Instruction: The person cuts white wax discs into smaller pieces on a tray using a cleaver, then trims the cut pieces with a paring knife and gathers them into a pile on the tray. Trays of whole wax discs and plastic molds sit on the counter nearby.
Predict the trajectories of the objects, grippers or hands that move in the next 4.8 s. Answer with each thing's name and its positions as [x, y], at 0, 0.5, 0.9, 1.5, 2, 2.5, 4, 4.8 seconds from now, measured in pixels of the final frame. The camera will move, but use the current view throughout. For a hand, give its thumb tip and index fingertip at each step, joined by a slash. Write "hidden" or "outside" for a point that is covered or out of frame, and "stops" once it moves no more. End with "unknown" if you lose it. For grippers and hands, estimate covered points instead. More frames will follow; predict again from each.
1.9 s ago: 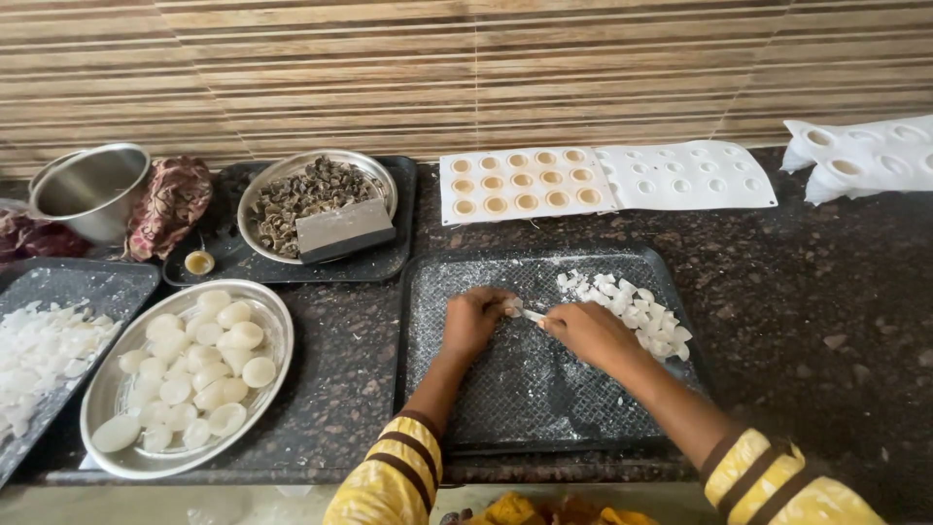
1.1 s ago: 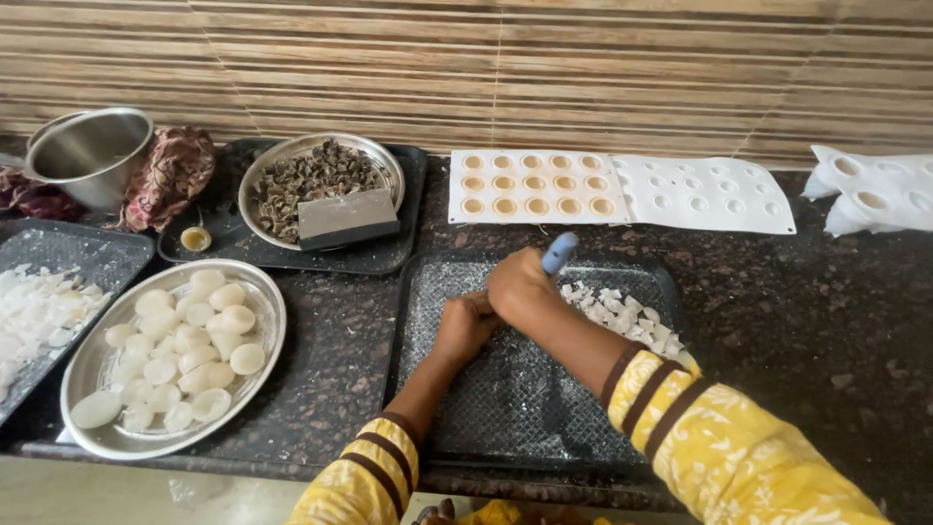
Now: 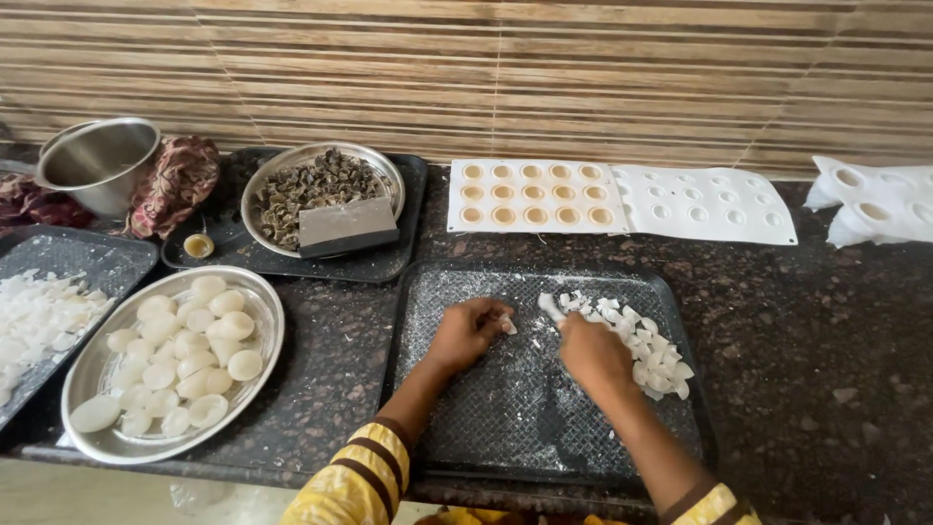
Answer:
blue-handled paring knife: [590, 350] [570, 375] [555, 369] [545, 352] [547, 356] [576, 356] [701, 369] [696, 371]
left hand: [504, 326]/[510, 313] [512, 333]/[507, 323] [512, 330]/[507, 321] [511, 319]/[505, 314] [509, 323]/[507, 315] [510, 328]/[512, 310] [573, 358]/[546, 309] [584, 308]/[586, 276]
right hand: [563, 335]/[570, 337] [543, 345]/[546, 346] [536, 346]/[544, 338] [530, 335]/[534, 332] [528, 334]/[531, 334] [557, 342]/[559, 338] [684, 323]/[676, 315] [679, 329]/[673, 317]

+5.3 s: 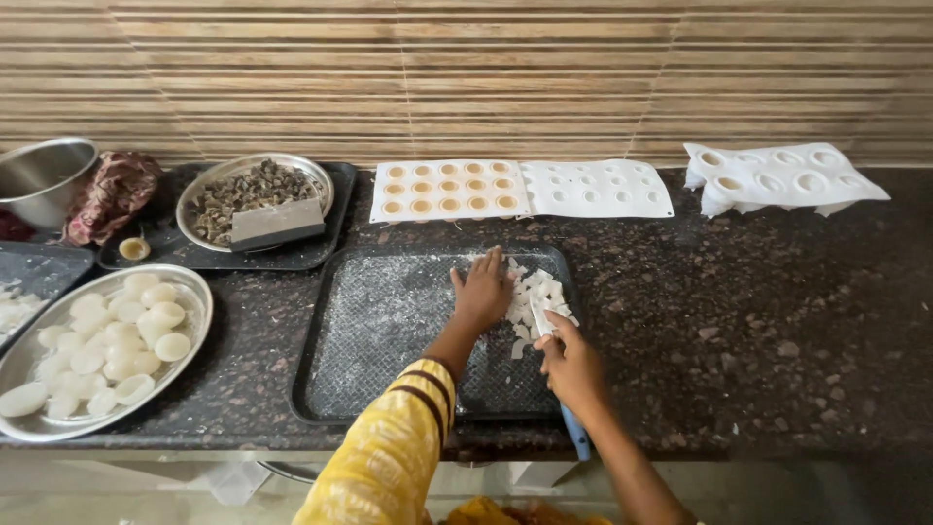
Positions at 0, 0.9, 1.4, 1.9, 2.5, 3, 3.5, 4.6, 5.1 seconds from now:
blue-handled paring knife: [560, 381] [503, 348] [433, 343] [335, 362] [380, 380] [501, 342] [495, 301] [454, 266] [451, 267]
white wax disc: hidden hidden hidden [67, 364] [297, 326] [431, 306] [431, 299] hidden hidden
left hand: [512, 275]/[492, 248] [217, 327]/[220, 316] [34, 351]/[37, 338] [88, 368]/[77, 347] [306, 336]/[292, 323] [436, 322]/[439, 293] [432, 312]/[438, 285] [427, 310]/[429, 298] [433, 307]/[428, 309]
right hand: [546, 340]/[545, 315] [483, 344]/[475, 315] [407, 322]/[415, 295] [328, 321]/[324, 314] [378, 339]/[364, 343] [466, 316]/[475, 333] [451, 303]/[468, 307] [435, 293]/[439, 289] [435, 291]/[440, 289]

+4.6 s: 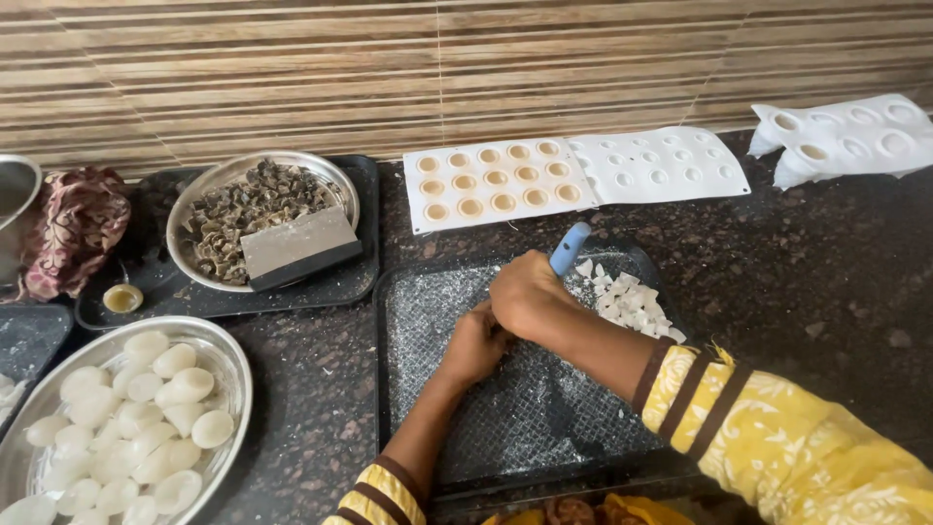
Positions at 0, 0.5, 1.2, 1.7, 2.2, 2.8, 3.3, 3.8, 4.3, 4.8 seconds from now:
blue-handled paring knife: [542, 277] [539, 278] [615, 331] [606, 379] [623, 358] [537, 294] [623, 330] [667, 372] [653, 349] [602, 266]
white wax disc: hidden hidden [527, 326] [526, 319] [532, 320] [534, 319] [536, 319] [562, 319] stops
left hand: [514, 329]/[512, 315] [513, 322]/[506, 323] [521, 317]/[525, 312] [521, 317]/[524, 303] [525, 322]/[524, 311] [523, 321]/[516, 300] [522, 318]/[522, 314] [565, 336]/[552, 307] [559, 327]/[556, 314] [554, 324]/[554, 315]
right hand: [525, 311]/[525, 305] [524, 309]/[526, 304] [569, 340]/[575, 334] [566, 354]/[569, 351] [573, 344]/[577, 348] [527, 311]/[530, 307] [563, 337]/[578, 350] [609, 339]/[608, 343] [601, 322]/[596, 329] [558, 276]/[561, 278]

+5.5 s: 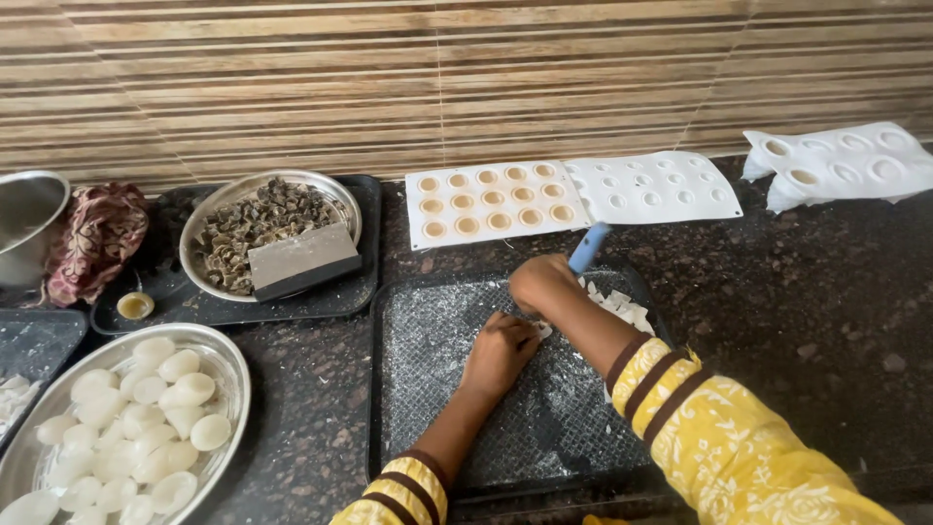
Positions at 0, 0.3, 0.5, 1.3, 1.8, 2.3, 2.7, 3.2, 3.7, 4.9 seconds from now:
blue-handled paring knife: [566, 274] [570, 295] [610, 325] [598, 376] [606, 370] [590, 323] [572, 312] [599, 329] [589, 319] [549, 322]
white wax disc: [541, 330] [540, 336] [539, 334] [510, 347] [511, 345] [510, 346] [509, 345] [511, 341] [513, 342] hidden
left hand: [535, 343]/[536, 332] [533, 344]/[532, 335] [533, 341]/[531, 332] [503, 345]/[503, 332] [507, 353]/[506, 332] [512, 354]/[508, 333] [512, 353]/[504, 338] stops
right hand: [546, 308]/[550, 305] [540, 314]/[541, 309] [562, 324]/[564, 321] [577, 357]/[580, 349] [546, 355]/[554, 355] [550, 345]/[551, 352] [538, 337]/[539, 346] [547, 336]/[558, 344] [542, 332]/[550, 345] [515, 336]/[516, 332]

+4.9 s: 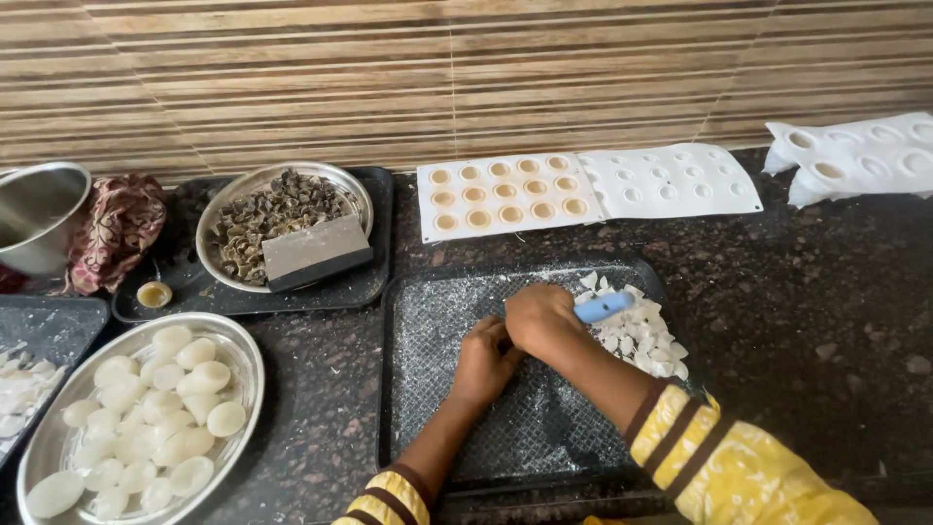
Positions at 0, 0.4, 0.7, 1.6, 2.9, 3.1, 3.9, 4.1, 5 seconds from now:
blue-handled paring knife: [564, 316] [597, 370] [624, 360] [585, 292] [591, 359] [583, 371] [604, 317] [574, 278] [577, 308]
right hand: [529, 330]/[531, 326] [556, 351]/[566, 355] [589, 335]/[595, 337] [548, 325]/[554, 332] [539, 337]/[544, 341] [544, 346]/[548, 351] [556, 328]/[561, 337] [536, 325]/[548, 331] [536, 340]/[548, 338]

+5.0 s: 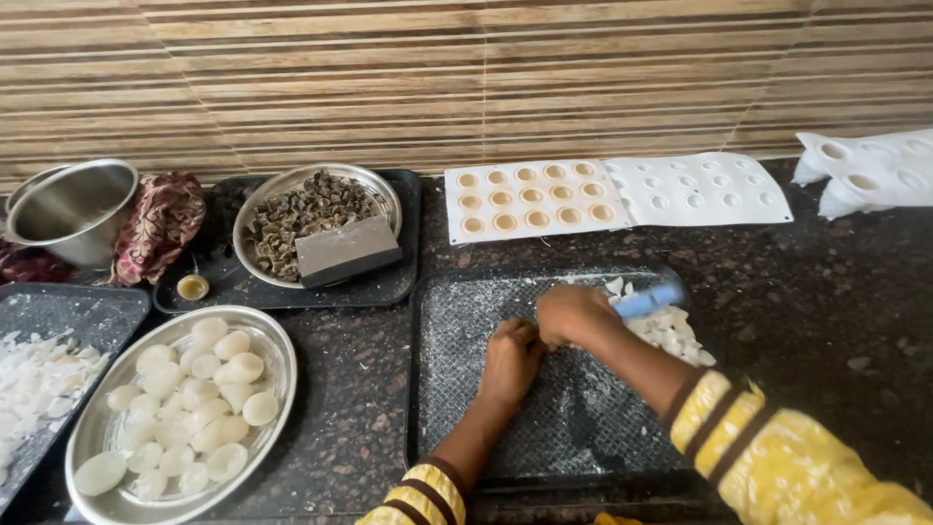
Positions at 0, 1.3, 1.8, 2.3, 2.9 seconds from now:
blue-handled paring knife: [602, 315] [676, 368] [617, 387] [462, 421] [402, 443]
left hand: [544, 347]/[543, 337] [606, 365]/[619, 308] [443, 354]/[444, 336] [148, 404]/[149, 390] [212, 369]/[209, 364]
right hand: [561, 345]/[573, 344] [648, 339]/[650, 340] [570, 360]/[554, 341] [449, 336]/[434, 342] [389, 408]/[378, 418]

